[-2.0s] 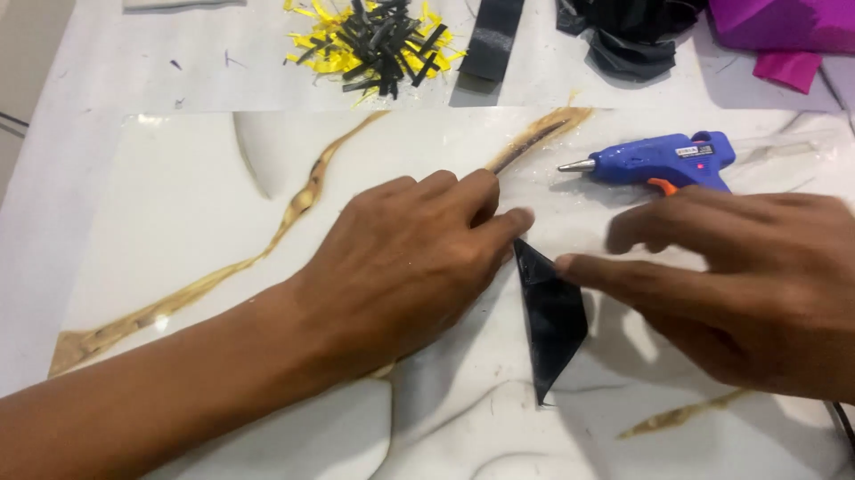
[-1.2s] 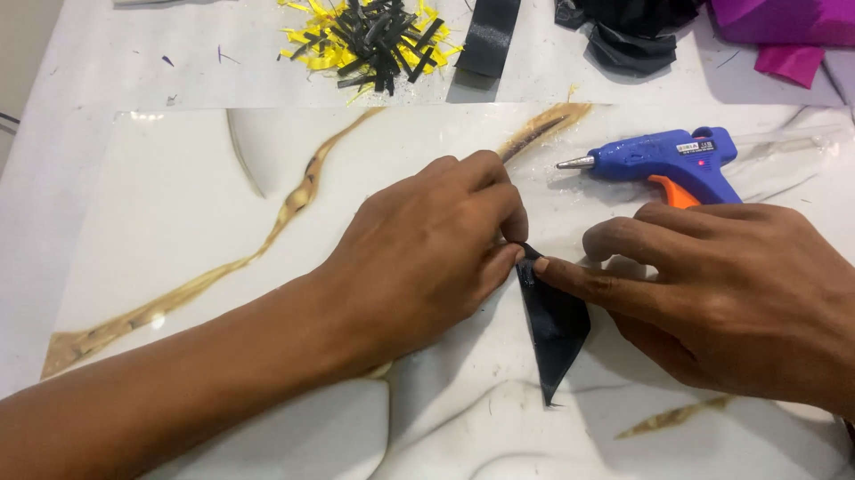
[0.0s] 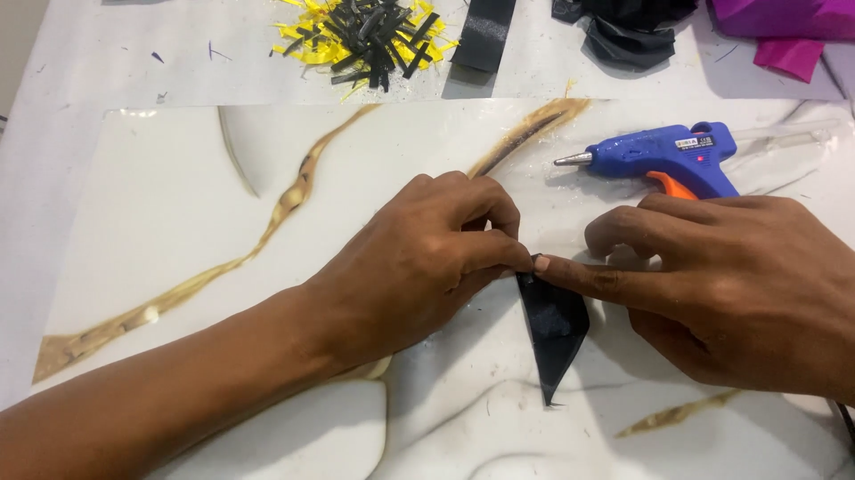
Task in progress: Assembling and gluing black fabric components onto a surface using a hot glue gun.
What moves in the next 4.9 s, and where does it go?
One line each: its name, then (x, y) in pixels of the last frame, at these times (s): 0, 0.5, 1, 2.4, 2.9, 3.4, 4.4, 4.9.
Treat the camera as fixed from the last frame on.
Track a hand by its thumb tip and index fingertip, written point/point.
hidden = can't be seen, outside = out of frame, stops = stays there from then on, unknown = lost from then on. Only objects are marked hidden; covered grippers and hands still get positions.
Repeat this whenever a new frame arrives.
left hand: (524, 261)/(523, 264) (523, 265)/(524, 265) (506, 250)/(524, 267) (507, 258)/(528, 261) (505, 262)/(511, 272) (516, 287)/(506, 287) (456, 296)/(519, 286) (457, 291)/(513, 285)
right hand: (620, 290)/(545, 263) (617, 289)/(547, 263) (617, 280)/(543, 260) (605, 277)/(536, 262) stops

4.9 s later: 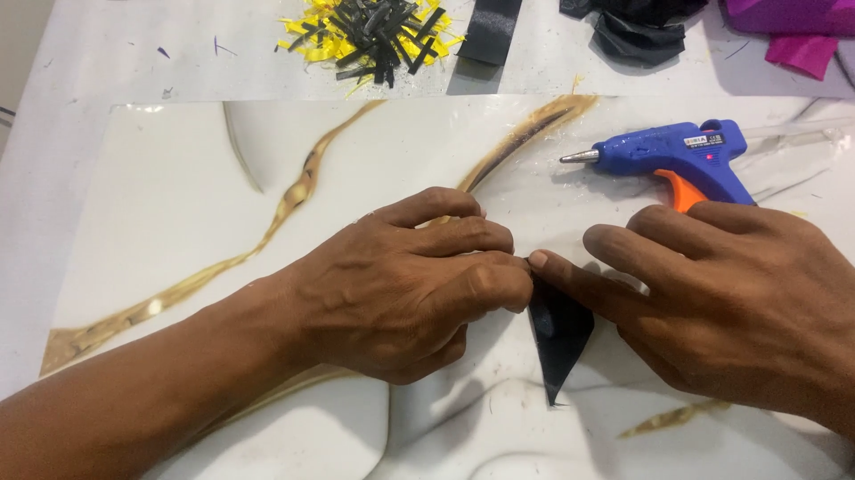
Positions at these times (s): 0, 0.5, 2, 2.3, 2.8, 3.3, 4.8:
folded black fabric petal: (560, 324) (558, 319) (549, 348) (578, 322) (567, 293) (561, 296) (548, 295)
left hand: (461, 289)/(517, 284) (452, 287)/(513, 274) (476, 201)/(487, 208) (491, 210)/(486, 199) (494, 312)/(529, 323) (477, 274)/(516, 267) (487, 252)/(512, 226)
right hand: (613, 274)/(539, 254) (591, 304)/(544, 243) (577, 345)/(523, 306) (597, 291)/(539, 279) (624, 287)/(556, 248) (605, 293)/(547, 261) (621, 293)/(555, 259)

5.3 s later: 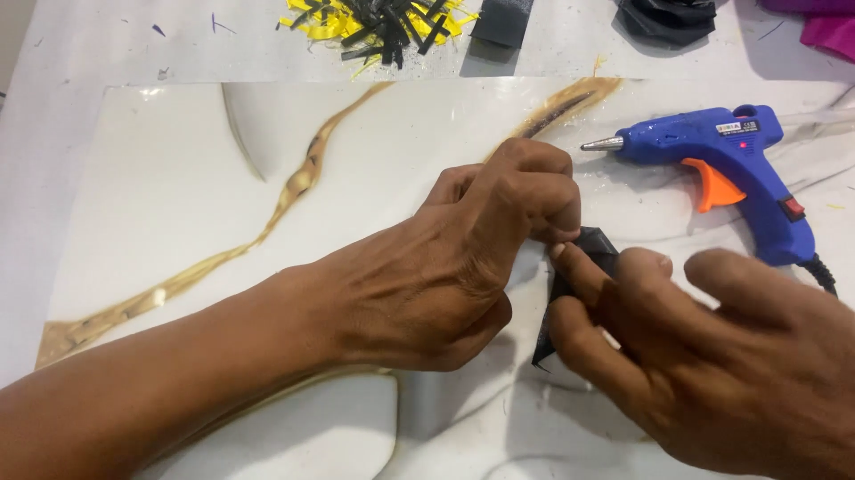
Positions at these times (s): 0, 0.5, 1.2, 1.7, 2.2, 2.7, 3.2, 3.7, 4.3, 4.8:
folded black fabric petal: (568, 287) (585, 284) (585, 287) (584, 290) (597, 270) (594, 247) (581, 243) (576, 243) (568, 240) (571, 239)
blue hot glue gun: (707, 136) (707, 136) (707, 136) (707, 136) (707, 136) (707, 136) (760, 105) (761, 173) (729, 186) (726, 187)
left hand: (454, 291)/(553, 236) (466, 269)/(549, 202) (512, 232)/(566, 191) (511, 239)/(575, 217) (509, 223)/(567, 200) (496, 232)/(571, 243) (468, 228)/(544, 215) (484, 215)/(555, 222) (478, 224)/(550, 239) (481, 226)/(553, 239)
right hand: (600, 315)/(571, 286) (717, 223)/(700, 234) (654, 256)/(671, 215) (609, 273)/(634, 251) (610, 212)/(618, 219) (714, 186)/(726, 182) (765, 193)/(728, 144) (761, 207)/(698, 203) (706, 220)/(682, 209) (702, 214)/(675, 204)

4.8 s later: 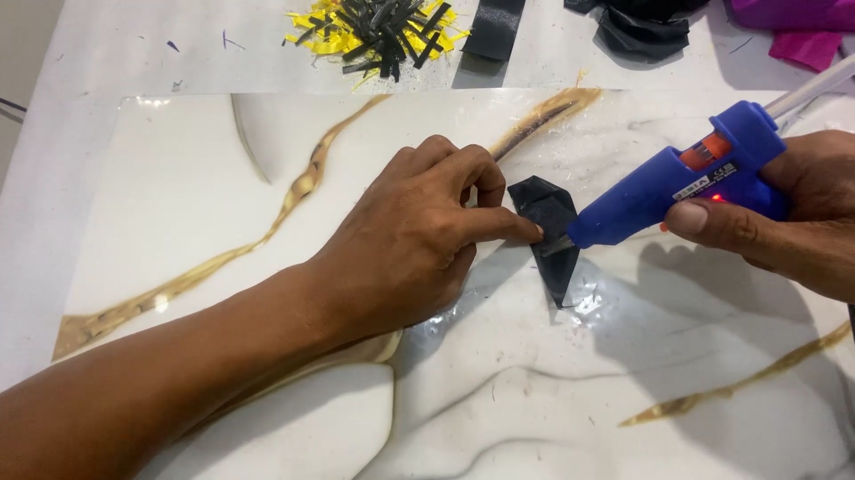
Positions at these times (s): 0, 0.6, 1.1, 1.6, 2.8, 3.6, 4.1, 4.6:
blue hot glue gun: (685, 181) (682, 191) (683, 186) (682, 190) (684, 193) (741, 123) (750, 99) (814, 104)
right hand: (676, 211)/(654, 204) (673, 221)/(684, 245) (674, 221)/(720, 262) (670, 219)/(738, 267) (681, 222)/(674, 207) (757, 159)/(753, 173) (771, 90)/(777, 164) (767, 226)/(776, 249)

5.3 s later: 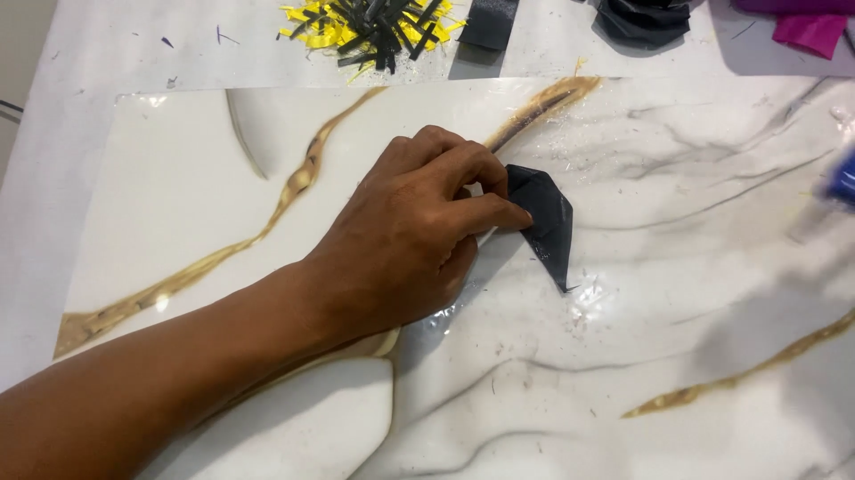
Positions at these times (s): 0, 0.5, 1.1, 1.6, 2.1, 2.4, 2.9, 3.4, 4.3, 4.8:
folded black fabric petal: (545, 219) (547, 219) (571, 235) (570, 237) (566, 227) stops
blue hot glue gun: (844, 180) (810, 163) (723, 120) stops
left hand: (463, 220)/(527, 217) (470, 214)/(528, 221) (514, 237)/(553, 235) (511, 232)/(552, 233) (508, 221)/(542, 223) (510, 222)/(541, 220) (517, 224)/(533, 226) (523, 225)/(522, 234) (526, 228)/(525, 233) (516, 223)/(531, 230)

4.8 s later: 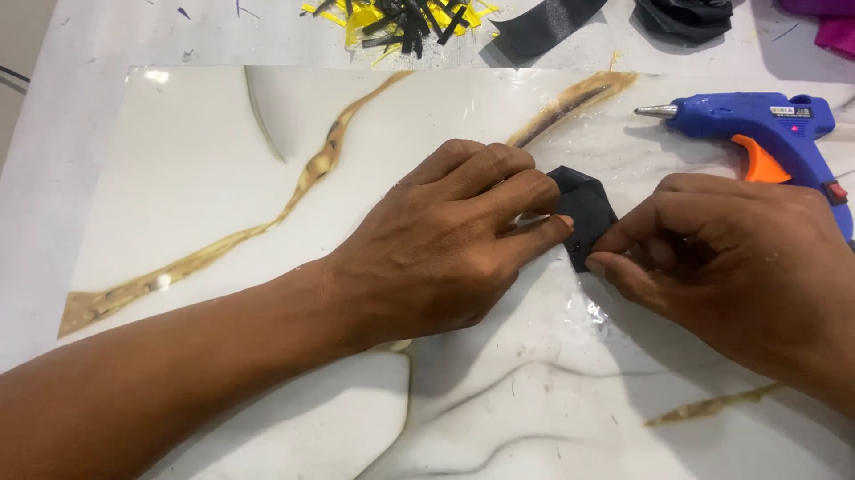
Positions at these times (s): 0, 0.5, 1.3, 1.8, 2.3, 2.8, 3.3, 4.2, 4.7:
left hand: (540, 213)/(554, 221) (541, 213)/(558, 220) (546, 216)/(560, 219) (542, 216)/(560, 218) (545, 227)/(563, 216) (567, 225)/(568, 235) (552, 226)/(564, 230) (547, 224)/(554, 228) (563, 232)/(552, 233)
right hand: (601, 260)/(615, 257) (594, 259)/(596, 249) (623, 265)/(588, 242) (624, 262)/(596, 244) (636, 263)/(590, 237) (635, 277)/(588, 239) (653, 280)/(589, 240) (638, 267)/(581, 237) (630, 264)/(580, 239)

